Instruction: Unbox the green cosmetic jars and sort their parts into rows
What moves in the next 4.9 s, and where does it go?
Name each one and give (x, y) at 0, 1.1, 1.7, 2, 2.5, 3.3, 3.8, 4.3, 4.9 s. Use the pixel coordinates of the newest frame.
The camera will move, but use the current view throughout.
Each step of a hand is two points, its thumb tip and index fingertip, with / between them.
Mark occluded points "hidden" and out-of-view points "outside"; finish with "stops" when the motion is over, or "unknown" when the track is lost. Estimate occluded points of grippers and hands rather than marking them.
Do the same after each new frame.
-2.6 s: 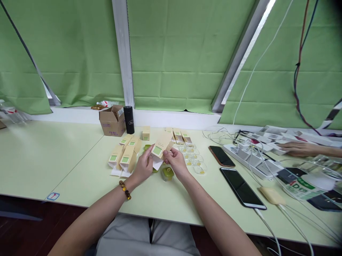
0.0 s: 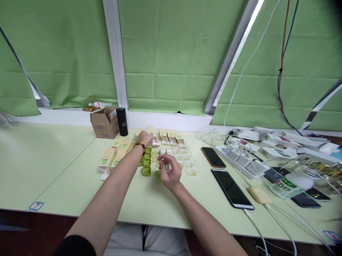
green jar shell: (159, 174) (159, 174) (159, 174) (159, 170) (152, 157) (152, 158) (154, 159) (150, 162) (140, 153)
clear plastic jar cap: (159, 180) (159, 180) (159, 180) (160, 177) (154, 163) (157, 162) (158, 164) (155, 163) (160, 158)
small cream plastic loop: (161, 174) (161, 174) (161, 174) (159, 166) (150, 152) (148, 156) (149, 156) hidden hidden
left hand: (154, 135)/(151, 137) (158, 144)/(161, 143) (159, 183)/(161, 169) (160, 176)/(160, 166) (154, 161)/(154, 151) (150, 157)/(154, 157) (150, 159)/(151, 155) (149, 157)/(147, 160) (138, 149)/(137, 152)
right hand: (161, 162)/(159, 160) (158, 164)/(154, 163) (172, 151)/(170, 148) (172, 156)/(169, 153) (159, 160)/(156, 154) (157, 166)/(160, 156) (156, 166)/(158, 155) (154, 166)/(153, 156) (161, 162)/(163, 152)

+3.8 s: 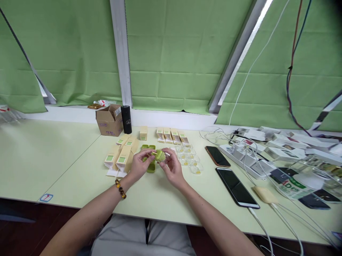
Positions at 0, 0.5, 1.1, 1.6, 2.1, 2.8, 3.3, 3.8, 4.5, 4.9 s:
green jar shell: (160, 156) (155, 159) (145, 150) (146, 150) (147, 150) (148, 151) (151, 155) (160, 157) (156, 154) (158, 155)
clear plastic jar cap: (164, 161) (160, 160) (165, 155) (181, 145) (186, 165) (185, 167) stops
white jar insert: hidden hidden (149, 150) (150, 151) (151, 151) (153, 152) (155, 155) stops
small cream plastic loop: (154, 153) hidden hidden hidden hidden hidden hidden hidden (162, 152) hidden
left hand: (155, 155)/(156, 152) (154, 154)/(152, 157) (143, 146)/(142, 149) (144, 146)/(142, 149) (146, 146)/(144, 150) (149, 149)/(147, 150) (155, 154)/(154, 152) (152, 158)/(158, 150) (156, 159)/(156, 150) (155, 158)/(157, 149)
right hand: (161, 162)/(162, 152) (159, 162)/(158, 153) (166, 159)/(168, 150) (185, 149)/(185, 150) (193, 168)/(189, 170) (177, 163)/(176, 151) (154, 161)/(156, 150) (156, 160)/(159, 151) (158, 156)/(164, 148) (161, 154)/(157, 149)

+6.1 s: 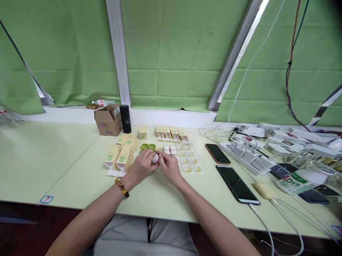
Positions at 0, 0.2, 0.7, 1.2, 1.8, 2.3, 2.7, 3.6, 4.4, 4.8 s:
green jar shell: (159, 156) (158, 156) (158, 154) (169, 145) (180, 143) (178, 145) (177, 146) (160, 154) (162, 157) (161, 157)
white jar insert: (155, 159) (154, 157) (151, 151) (144, 145) (168, 162) (170, 164) hidden hidden hidden hidden
small cream plastic loop: hidden hidden hidden hidden hidden hidden hidden (166, 157) (157, 155) (156, 157)
left hand: (156, 159)/(159, 156) (156, 159)/(157, 154) (152, 154)/(151, 149) (142, 143)/(145, 143) (171, 165)/(169, 164) (172, 163)/(172, 169) (172, 164)/(170, 165) (158, 159)/(158, 153) (156, 158)/(158, 152) (155, 157)/(157, 157)
right hand: (159, 155)/(154, 152) (159, 155)/(155, 151) (159, 158)/(158, 149) (170, 149)/(172, 141) (181, 147)/(184, 139) (179, 148)/(181, 140) (177, 149)/(180, 140) (162, 162)/(165, 151) (161, 161)/(162, 152) (160, 163)/(160, 152)

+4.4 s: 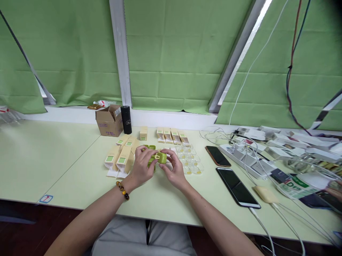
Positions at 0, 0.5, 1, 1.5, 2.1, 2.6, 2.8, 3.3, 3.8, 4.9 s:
green jar shell: (162, 158) (161, 159) (161, 159) (160, 158) (159, 161) (160, 160) (160, 159) (152, 151) (150, 148) (145, 145)
small cream plastic loop: (157, 156) (156, 158) (155, 158) hidden hidden hidden hidden (163, 162) (159, 161) (159, 163)
left hand: (156, 159)/(158, 153) (155, 158)/(157, 158) (156, 158)/(157, 159) (159, 163)/(160, 150) (160, 165)/(162, 156) (158, 162)/(163, 154) (159, 162)/(162, 154) (152, 155)/(151, 146) (150, 150)/(148, 147) (143, 145)/(143, 150)
right hand: (161, 163)/(163, 153) (160, 164)/(160, 154) (160, 163)/(159, 153) (162, 164)/(160, 151) (165, 161)/(159, 159) (166, 160)/(162, 161) (167, 160)/(163, 162) (167, 161)/(163, 162) (160, 162)/(159, 164) (162, 166)/(160, 169)

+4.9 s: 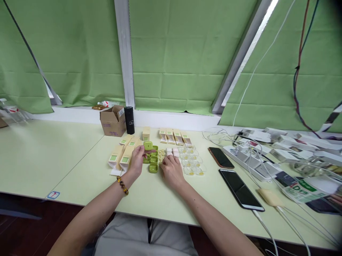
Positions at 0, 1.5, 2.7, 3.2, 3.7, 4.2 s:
green jar shell: (148, 145) (145, 167) (145, 167) (145, 167) (145, 167) hidden
cream carton with green label: (146, 132) (146, 132) (146, 132) (146, 132) (156, 133) (162, 155)
left hand: (146, 145)/(146, 150) (144, 168)/(144, 172) (143, 145)/(143, 143) (151, 140)/(150, 137) (156, 135)/(158, 131) (155, 152)/(157, 149)
right hand: (164, 167)/(162, 169) (156, 169)/(157, 172) (167, 164)/(166, 168) (156, 175)/(156, 172) (167, 162)/(166, 157) (163, 163)/(169, 149)

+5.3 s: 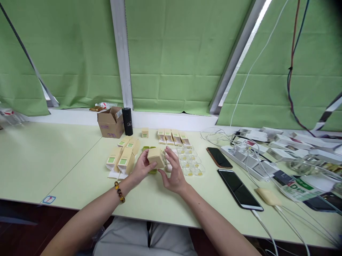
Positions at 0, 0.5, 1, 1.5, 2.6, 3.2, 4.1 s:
left hand: (157, 162)/(155, 151) (154, 161)/(149, 148) (152, 165)/(160, 158) (155, 164)/(161, 159) (153, 166)/(159, 159) (153, 164)/(157, 150) (152, 162)/(161, 153)
right hand: (161, 169)/(166, 157) (169, 163)/(171, 154) (164, 166)/(165, 153) (163, 168)/(163, 153) (175, 158)/(175, 150) (170, 163)/(165, 158) (166, 159)/(168, 161)

